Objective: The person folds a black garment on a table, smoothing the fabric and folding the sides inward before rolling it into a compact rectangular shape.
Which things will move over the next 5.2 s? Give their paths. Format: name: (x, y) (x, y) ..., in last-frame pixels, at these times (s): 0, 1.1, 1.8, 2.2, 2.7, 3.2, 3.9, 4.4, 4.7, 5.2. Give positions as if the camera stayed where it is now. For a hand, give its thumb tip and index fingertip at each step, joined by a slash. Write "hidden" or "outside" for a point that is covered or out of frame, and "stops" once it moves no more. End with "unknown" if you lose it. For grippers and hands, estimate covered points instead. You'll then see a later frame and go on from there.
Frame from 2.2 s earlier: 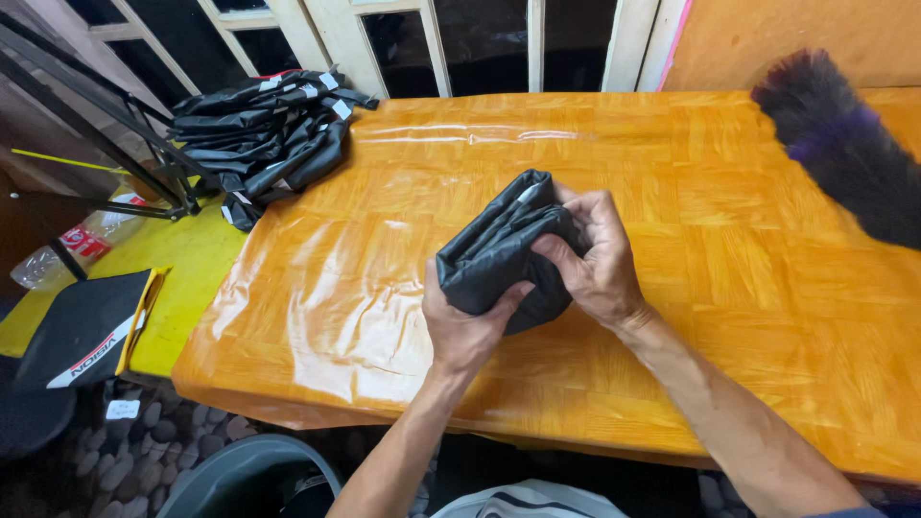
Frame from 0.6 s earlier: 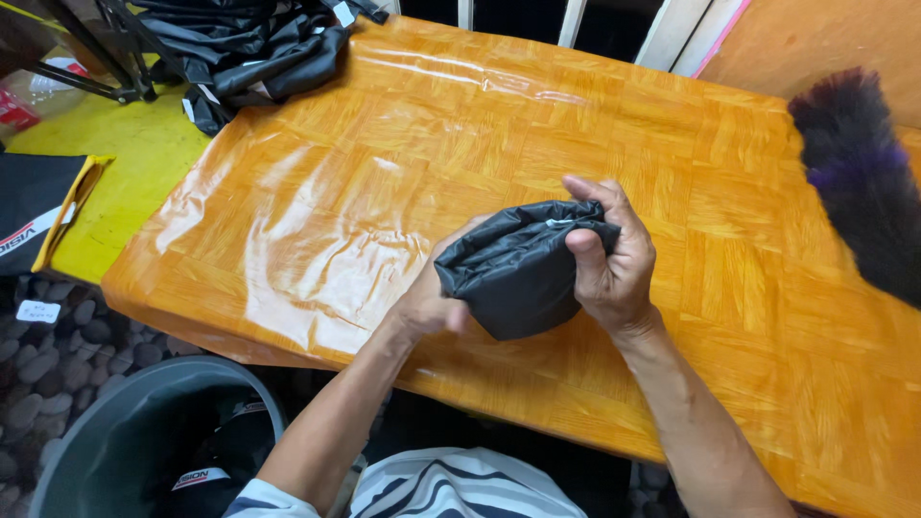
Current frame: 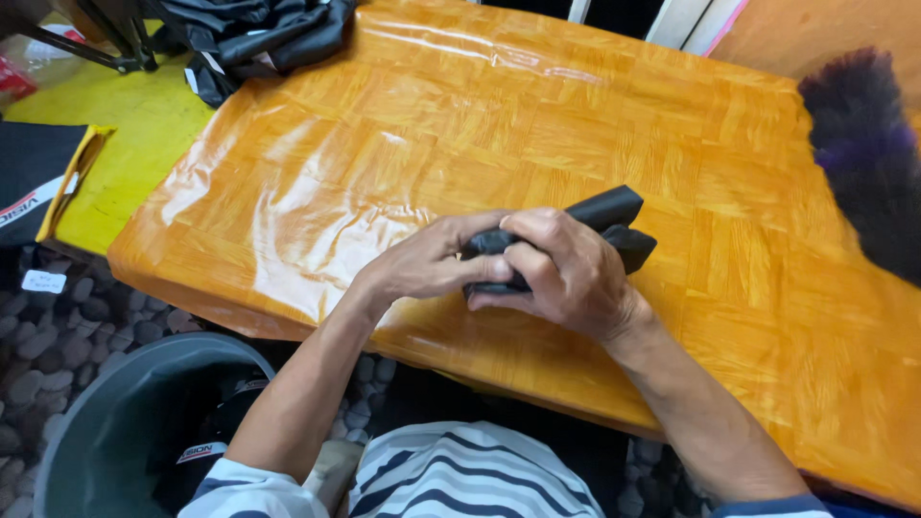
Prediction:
folded black garment: (568, 242) (536, 255) (551, 262) (550, 265) (552, 273) (560, 285) (573, 285) (575, 286) (574, 300) (548, 194)
left hand: (514, 278)/(537, 244) (485, 230)/(527, 200) (532, 263)/(535, 224) (529, 263)/(532, 224) (529, 263)/(540, 225) (530, 259)/(537, 234) (568, 252)/(548, 217) (565, 240)/(548, 228) (564, 261)/(551, 226) (541, 226)/(525, 191)
right hand: (472, 307)/(513, 263) (477, 248)/(518, 236) (563, 265)/(588, 223) (566, 256)/(587, 226) (559, 229)/(604, 252) (562, 207)/(587, 239) (571, 207)/(608, 240) (586, 200)/(607, 229) (571, 203)/(595, 250) (692, 201)/(678, 130)

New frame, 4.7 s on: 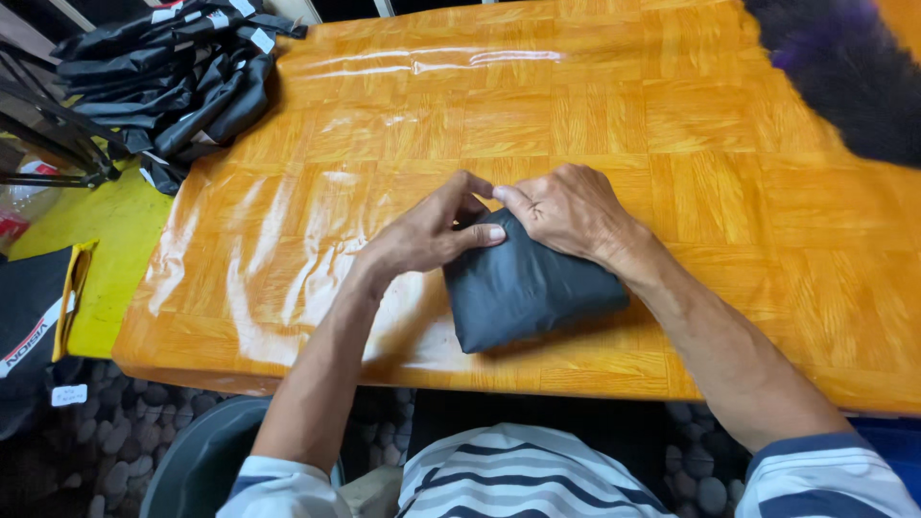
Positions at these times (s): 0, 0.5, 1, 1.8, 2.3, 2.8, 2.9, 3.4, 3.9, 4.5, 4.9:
folded black garment: (530, 282) (475, 185) (492, 206) (491, 194) (498, 206) (461, 216) (459, 229) (436, 204) (388, 149) (417, 156) (440, 164)
left hand: (507, 247)/(491, 214) (476, 219)/(453, 188) (491, 243)/(465, 209) (498, 243)/(465, 226) (486, 250)/(450, 228) (479, 252)/(448, 220) (474, 257)/(452, 223) (464, 210)/(435, 206) (365, 165)/(385, 187) (421, 179)/(410, 185) (424, 175)/(434, 186)
right hand: (495, 188)/(539, 226) (579, 161)/(566, 87) (504, 181)/(527, 161) (548, 195)/(572, 130) (533, 223)/(585, 199) (434, 262)/(449, 244) (429, 241)/(449, 243) (348, 156)/(394, 136) (441, 178)/(468, 177) (500, 141)/(500, 182) (458, 147)/(517, 169)

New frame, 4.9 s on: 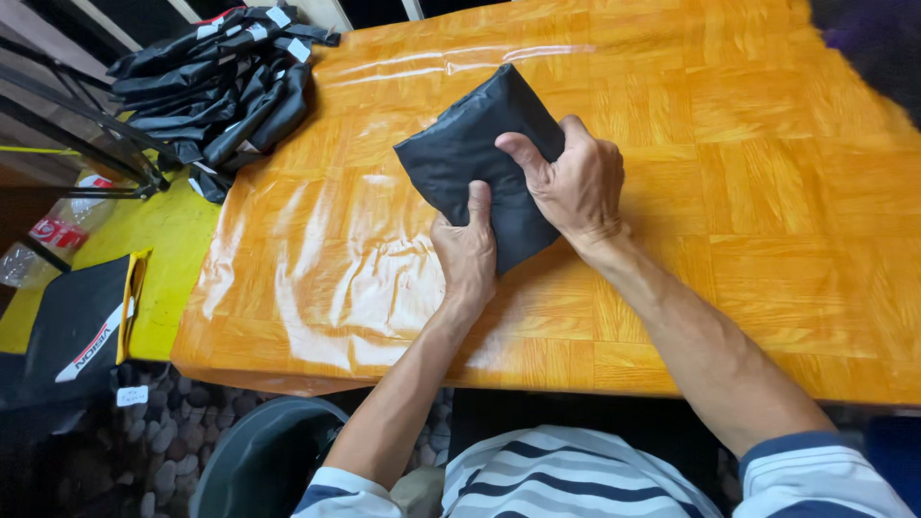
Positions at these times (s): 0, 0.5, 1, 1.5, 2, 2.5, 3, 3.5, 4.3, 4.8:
folded black garment: (486, 165) (500, 183) (522, 185) (536, 214) (526, 235) (514, 249) (516, 251) (507, 248) (513, 248) (519, 262)
black pouch with red zipper: hidden hidden hidden hidden hidden hidden hidden hidden (243, 92) (408, 168)
left hand: (471, 178)/(478, 188) (441, 190)/(428, 196) (469, 182)/(471, 205) (497, 172)/(484, 164) (516, 155)/(530, 155) (532, 185)/(542, 182) (512, 182)/(534, 169) (501, 195)/(530, 189) (506, 190)/(536, 173) (531, 207)/(549, 199)
right hand: (507, 147)/(564, 167) (515, 143)/(568, 172) (536, 154)/(592, 177) (518, 194)/(499, 159) (498, 224)/(514, 177) (483, 223)/(515, 161) (493, 237)/(525, 163) (253, 107)/(230, 79) (309, 150)/(325, 134) (431, 153)/(408, 138)

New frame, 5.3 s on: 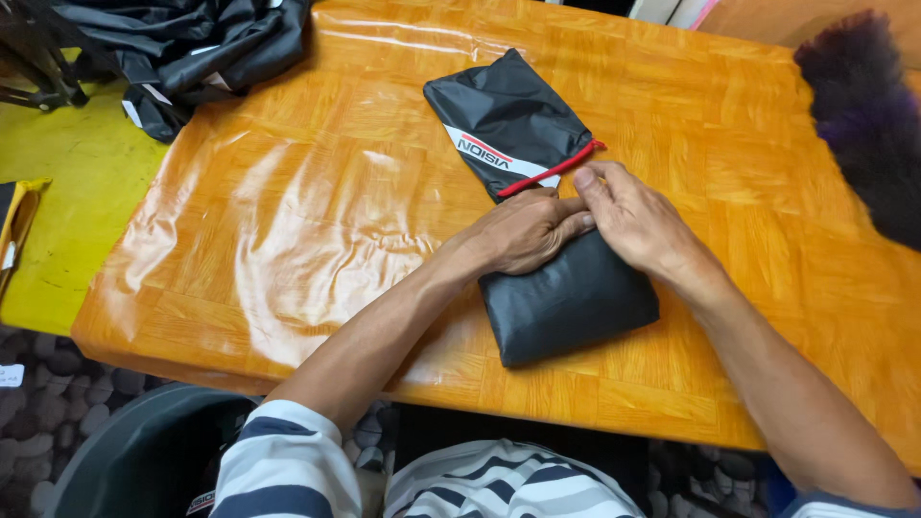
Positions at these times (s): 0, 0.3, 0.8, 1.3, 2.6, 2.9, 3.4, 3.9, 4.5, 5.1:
folded black garment: (570, 295) (627, 322) (624, 278) (645, 251) (671, 281) (665, 287) (672, 278) (668, 251) (644, 252) (617, 254)
black pouch with red zipper: (508, 122) (508, 122) (508, 122) (508, 122) (497, 108) (476, 113) (553, 102) (504, 165) (518, 168) (464, 166)
left hand: (594, 227)/(593, 233) (641, 240)/(654, 223) (645, 207)/(630, 182) (661, 187)/(616, 193) (590, 161)/(591, 143) (589, 146)/(595, 134) (530, 147)/(526, 143) (567, 219)/(556, 215) (617, 215)/(613, 213) (590, 173)/(564, 181)
right hand: (582, 177)/(585, 178) (641, 189)/(634, 220) (661, 174)/(651, 216) (724, 156)/(701, 190) (614, 261)/(645, 249) (609, 261)/(666, 250) (634, 247)/(664, 237) (656, 203)/(689, 225) (635, 188)/(646, 207) (615, 211)/(619, 207)

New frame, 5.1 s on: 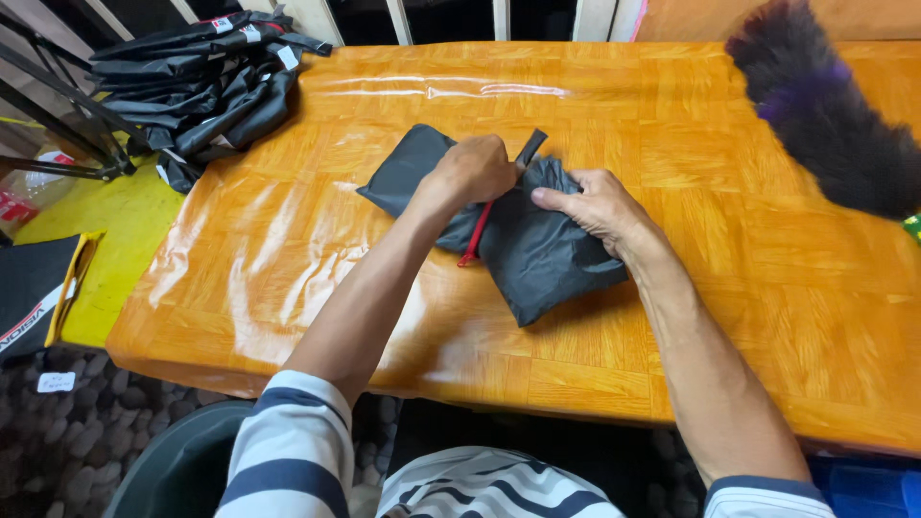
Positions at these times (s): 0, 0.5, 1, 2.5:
folded black garment: (550, 245) (550, 245) (542, 248) (530, 262)
black pouch with red zipper: (420, 184) (422, 183) (447, 145) (459, 146)
left hand: (519, 175)/(502, 186) (513, 184)/(508, 191) (523, 150)/(522, 160) (533, 154)/(535, 142)
right hand: (538, 204)/(548, 202) (541, 205)/(552, 205) (533, 206)/(552, 209) (512, 214)/(536, 167)

